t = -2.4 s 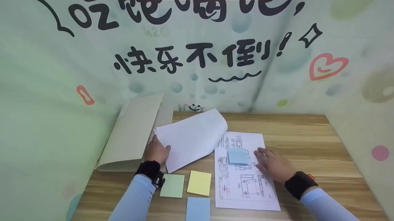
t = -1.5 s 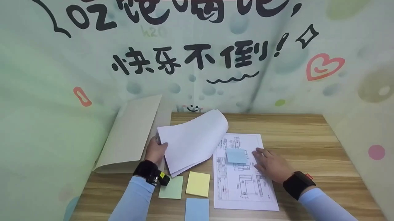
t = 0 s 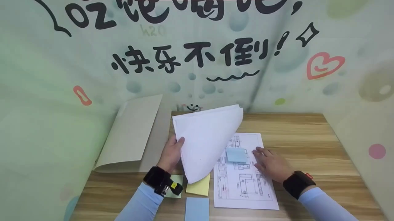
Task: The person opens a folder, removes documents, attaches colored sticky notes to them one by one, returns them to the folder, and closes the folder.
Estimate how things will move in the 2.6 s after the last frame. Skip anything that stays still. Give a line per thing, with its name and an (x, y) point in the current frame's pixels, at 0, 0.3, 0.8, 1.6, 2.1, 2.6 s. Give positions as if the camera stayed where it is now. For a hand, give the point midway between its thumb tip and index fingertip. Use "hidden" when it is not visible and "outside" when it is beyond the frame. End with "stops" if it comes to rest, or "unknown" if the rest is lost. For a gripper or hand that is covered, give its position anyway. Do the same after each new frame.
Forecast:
stack of printed drawings: (229, 158) (233, 158) (241, 163) (245, 163) stops
left hand: (182, 132) (193, 135) (224, 152) (252, 180) (216, 160) (218, 157)
right hand: (253, 153) (254, 152) (256, 151) (260, 144) (263, 147) (263, 147)

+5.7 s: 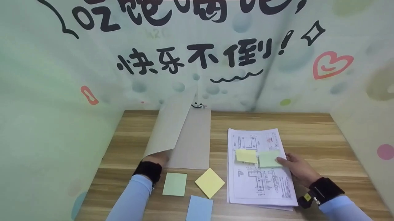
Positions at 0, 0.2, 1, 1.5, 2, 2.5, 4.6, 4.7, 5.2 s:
beige folder: hidden (183, 133) (182, 132) (176, 134) (156, 130) (164, 131) (185, 137) (187, 138) (197, 145)
stack of printed drawings: (259, 167) (256, 169) (249, 170) (243, 171) (247, 173) (256, 178) (275, 145) (263, 143) (245, 152)
right hand: (276, 152) (274, 158) (268, 162) (265, 159) (265, 166) (273, 174) (293, 147) (279, 144) (262, 144)

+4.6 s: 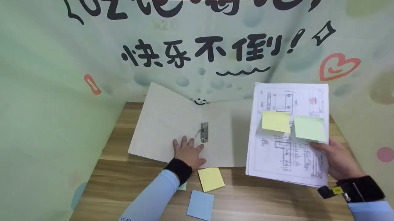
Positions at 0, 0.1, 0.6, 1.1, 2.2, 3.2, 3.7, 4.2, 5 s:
beige folder: (196, 131) (198, 132) (208, 138) (210, 138) (208, 137) (206, 136) (206, 136) (207, 136) (208, 139)
stack of printed drawings: (288, 133) (275, 131) (254, 141) (255, 141) (249, 143) (245, 144) stops
left hand: (203, 148) (206, 149) (214, 157) (214, 143) (220, 139) (214, 130) (213, 127) (213, 124) (218, 131)
right hand: (306, 132) (292, 131) (270, 132) (271, 134) (264, 136) (260, 136) stops

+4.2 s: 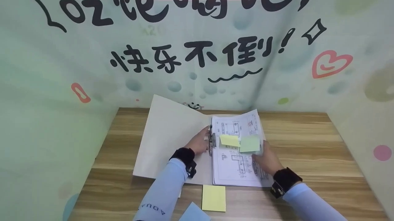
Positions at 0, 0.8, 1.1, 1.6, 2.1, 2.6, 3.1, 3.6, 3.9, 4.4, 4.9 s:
beige folder: (201, 142) (202, 145) (200, 147) (200, 148) (200, 148) (201, 149) (202, 148) (201, 151) (200, 151) (204, 152) (238, 144)
left hand: (207, 130) (212, 136) (212, 143) (210, 146) (211, 149) (211, 149) (204, 148) (156, 135) (145, 137) (164, 133) (217, 147)
right hand: (255, 143) (256, 144) (255, 145) (256, 145) (256, 144) (256, 145) (255, 144) (257, 146) (259, 147) (263, 149) (268, 138)

